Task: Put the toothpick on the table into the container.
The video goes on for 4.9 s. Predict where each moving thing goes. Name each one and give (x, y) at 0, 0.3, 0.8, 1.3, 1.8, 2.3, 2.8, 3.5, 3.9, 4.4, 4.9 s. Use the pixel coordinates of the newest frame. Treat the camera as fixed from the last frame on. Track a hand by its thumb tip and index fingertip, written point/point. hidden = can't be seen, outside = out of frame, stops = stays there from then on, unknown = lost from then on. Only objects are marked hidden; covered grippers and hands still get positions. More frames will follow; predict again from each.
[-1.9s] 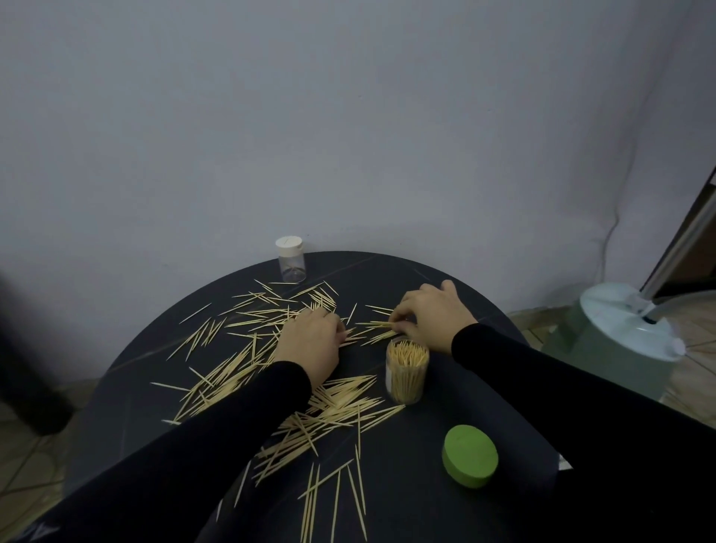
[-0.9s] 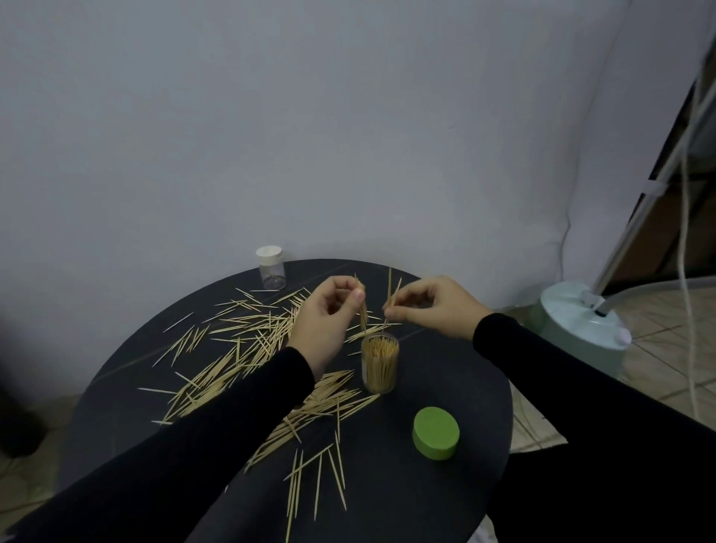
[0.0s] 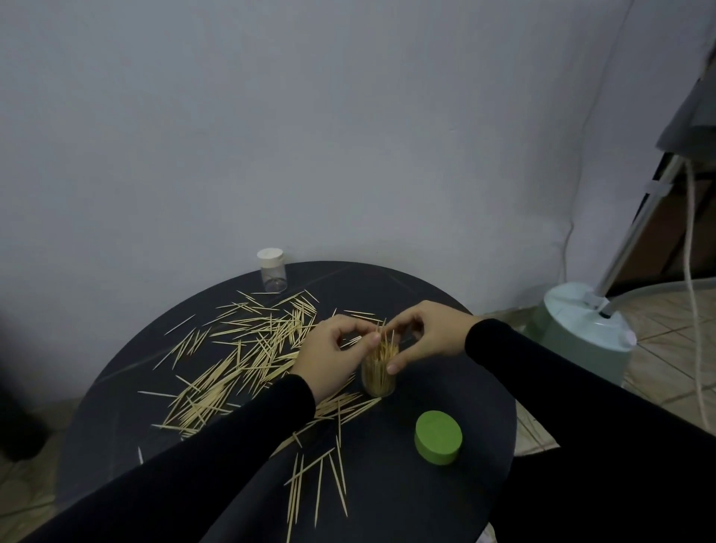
small bunch of wooden toothpicks: hidden hidden hidden hidden hidden (343, 335) (334, 340) (332, 342) (337, 321) (350, 300) (367, 326)
small bunch of wooden toothpicks: hidden hidden hidden hidden hidden (365, 335) (359, 338) (353, 340) (360, 323) (378, 298) (376, 330)
left hand: (378, 335)/(383, 328) (363, 319)/(369, 308) (391, 347)/(405, 321) (371, 327)/(378, 314) (371, 338)/(381, 319) (343, 344)/(340, 318) (329, 331)/(332, 328) (330, 331)/(329, 330) (333, 318)/(338, 317) (349, 294)/(351, 286) (372, 330)/(370, 307)
right hand: (383, 365)/(375, 338) (383, 362)/(376, 336) (385, 363)/(380, 343) (381, 363)/(375, 338) (381, 364)/(376, 340) (384, 341)/(377, 330) (363, 332)/(363, 323) (357, 334)/(356, 329) (365, 317)/(362, 317) (371, 293)/(363, 298) (373, 333)/(371, 335)

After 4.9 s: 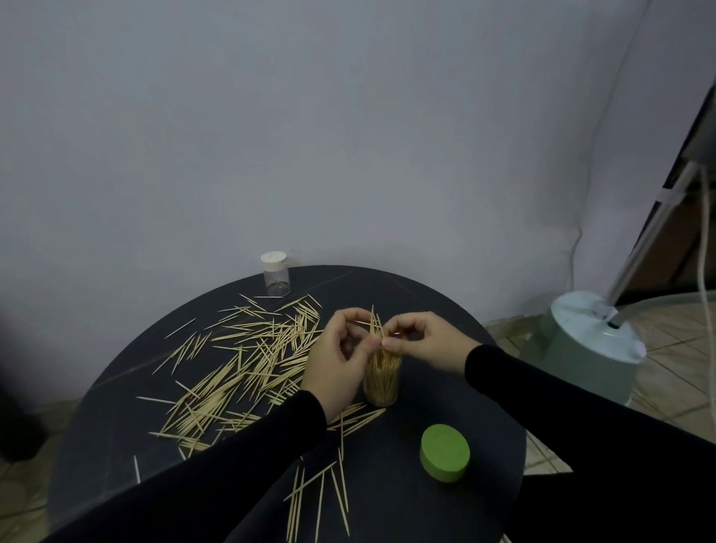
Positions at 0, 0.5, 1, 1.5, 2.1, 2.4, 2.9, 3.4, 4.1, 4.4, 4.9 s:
small bunch of wooden toothpicks: (373, 335) (371, 342) (377, 353) hidden hidden hidden hidden hidden hidden hidden hidden
small bunch of wooden toothpicks: (381, 339) (385, 353) hidden hidden hidden hidden hidden hidden hidden hidden hidden
small bunch of wooden toothpicks: (294, 505) (294, 505) (294, 505) (294, 505) (294, 505) (294, 505) (296, 506) (316, 506) (308, 412) (322, 403) (325, 391)
small bunch of wooden toothpicks: hidden hidden hidden hidden hidden (337, 492) (338, 498) (338, 478) (343, 410) (344, 405) (343, 402)
left hand: (378, 339)/(375, 315) (373, 338)/(374, 307) (375, 342)/(378, 336) (371, 362)/(385, 351) (368, 366)/(382, 339) (352, 347)/(356, 344) (299, 495)/(315, 478) (305, 489)/(319, 481) (296, 417)/(298, 410) (315, 412)/(324, 396) (319, 397)/(322, 390)
right hand: (378, 342)/(376, 343) (388, 366)/(379, 333) (387, 375)/(378, 343) (387, 375)/(377, 345) (389, 380)/(377, 340) (360, 370)/(355, 346) (344, 480)/(310, 487) (343, 468)/(344, 463) (348, 408)/(355, 400) (355, 401)/(360, 398) (355, 399)/(359, 396)

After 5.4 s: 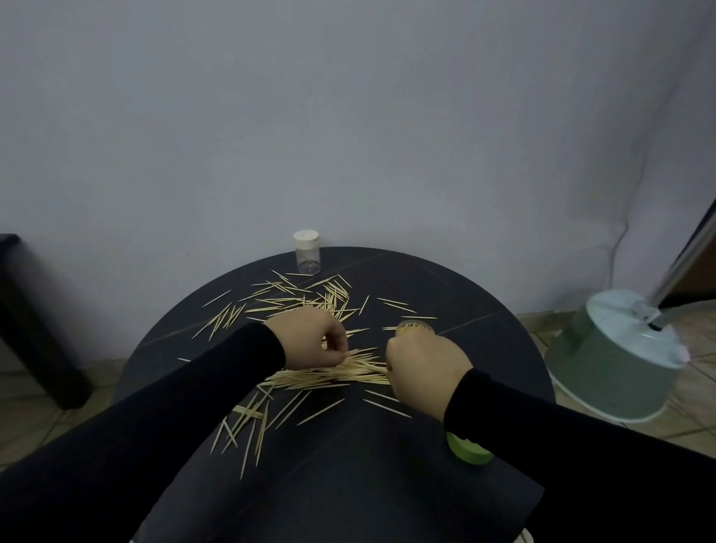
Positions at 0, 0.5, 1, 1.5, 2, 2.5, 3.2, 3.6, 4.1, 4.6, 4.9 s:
small bunch of wooden toothpicks: (348, 354) (353, 295) (405, 312) (409, 327) (411, 333) hidden hidden hidden hidden hidden hidden
small bunch of wooden toothpicks: (373, 347) (373, 312) (415, 309) (418, 331) hidden hidden hidden hidden hidden hidden hidden
small bunch of wooden toothpicks: hidden hidden hidden hidden hidden hidden hidden (392, 411) (370, 359) (368, 335) (367, 332)
left hand: (348, 355)/(349, 353) (354, 298)/(357, 300) (405, 308)/(410, 305) (414, 318)/(419, 307) (416, 323)/(420, 310) (415, 340)/(399, 296) (417, 332)/(419, 300) (394, 417)/(397, 395) (369, 360)/(368, 349) (369, 332)/(364, 329) (366, 322)/(361, 321)
right hand: (391, 365)/(390, 358) (377, 317)/(373, 315) (414, 315)/(409, 312) (413, 332)/(407, 324) (417, 354)/(408, 321) (416, 352)/(415, 326) (431, 359)/(415, 328) (411, 330)/(403, 319) (403, 325)/(401, 321) (394, 321)/(396, 318) (396, 321)/(396, 312)

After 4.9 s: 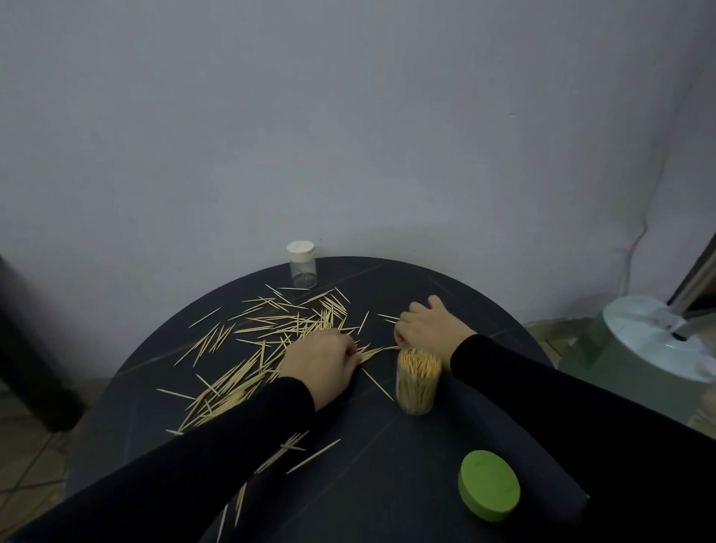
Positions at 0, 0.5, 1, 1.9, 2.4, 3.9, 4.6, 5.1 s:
small bunch of wooden toothpicks: (366, 355) (366, 349) (369, 304) (416, 353) hidden hidden hidden hidden
few wooden toothpicks: (393, 347) (394, 348) (409, 295) (424, 353) (429, 359) hidden hidden hidden
left hand: (365, 345)/(359, 343) (365, 339)/(361, 338) (369, 306)/(373, 305) (417, 356)/(417, 346) (419, 382)/(430, 348) (360, 353)/(357, 345) (357, 348)/(346, 336) (358, 344)/(346, 344)
right hand: (398, 341)/(398, 330) (404, 344)/(398, 325) (411, 299)/(403, 304) (421, 353)/(419, 348) (425, 383)/(412, 350) (413, 333)/(412, 327) (396, 324)/(391, 302) (394, 323)/(393, 320)

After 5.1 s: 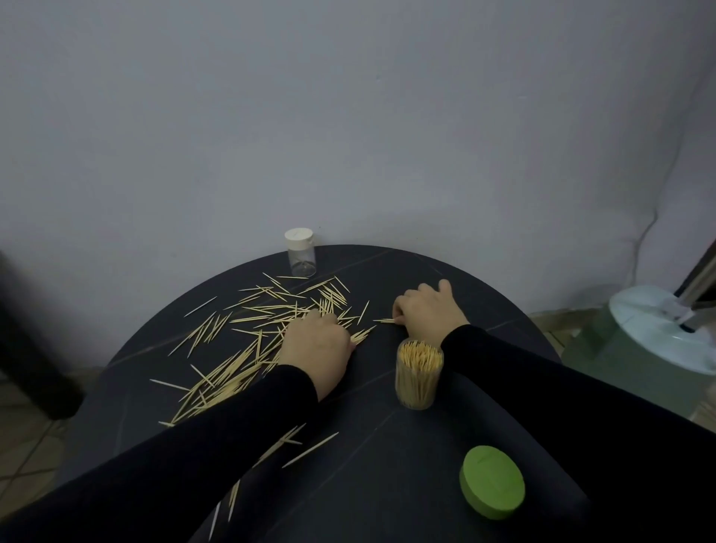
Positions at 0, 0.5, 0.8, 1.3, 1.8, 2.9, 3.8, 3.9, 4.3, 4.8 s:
small bunch of wooden toothpicks: (359, 337) (360, 340) (367, 332) (378, 302) (407, 318) hidden hidden hidden hidden hidden
few wooden toothpicks: (389, 321) (390, 329) (402, 303) (424, 315) (430, 338) hidden hidden hidden hidden hidden
left hand: (358, 334)/(346, 335) (359, 334)/(350, 330) (364, 327)/(360, 324) (381, 304)/(384, 307) (410, 317)/(419, 313) (406, 364)/(410, 334) (394, 392)/(407, 358) (395, 405)/(411, 348) (331, 376)/(323, 351) (324, 349)/(316, 346)
right hand: (395, 313)/(394, 310) (401, 325)/(395, 323) (407, 297)/(403, 302) (409, 303)/(404, 308) (417, 332)/(409, 334) (422, 381)/(407, 339) (406, 398)/(393, 351) (417, 400)/(389, 350) (375, 343)/(363, 328) (347, 342)/(338, 334)

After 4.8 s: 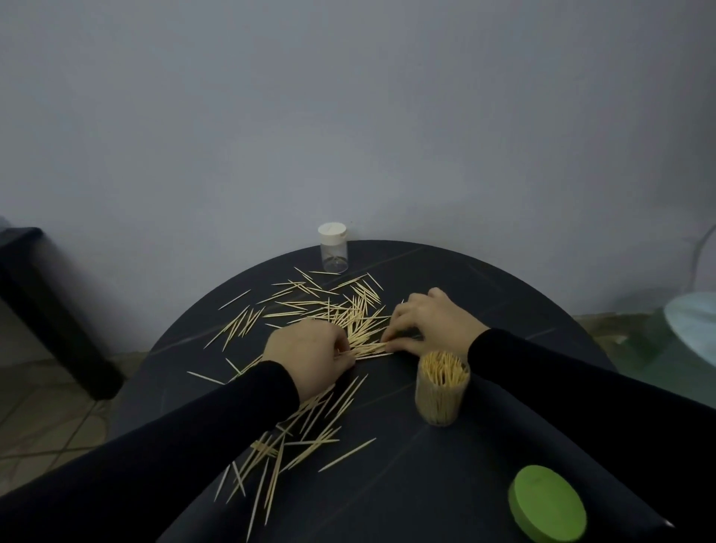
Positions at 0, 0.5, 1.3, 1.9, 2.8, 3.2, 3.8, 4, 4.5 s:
small bunch of wooden toothpicks: (358, 352) (371, 344) (395, 301) (437, 342) hidden hidden hidden hidden hidden
small bunch of wooden toothpicks: (377, 348) (398, 339) (431, 297) (461, 333) (456, 362) (455, 353) (452, 368) (450, 364) (447, 379)
left hand: (360, 349)/(351, 346) (371, 333)/(364, 332) (398, 309)/(399, 312) (441, 357)/(444, 351) (454, 355)/(470, 316) (463, 357)/(469, 312) (454, 351)/(455, 342) (433, 367)/(438, 352) (442, 377)/(461, 361)
right hand: (383, 343)/(373, 333) (407, 329)/(402, 323) (426, 305)/(423, 302) (453, 347)/(448, 344) (460, 379)/(455, 356) (455, 382)/(445, 357) (451, 378)/(436, 352) stops

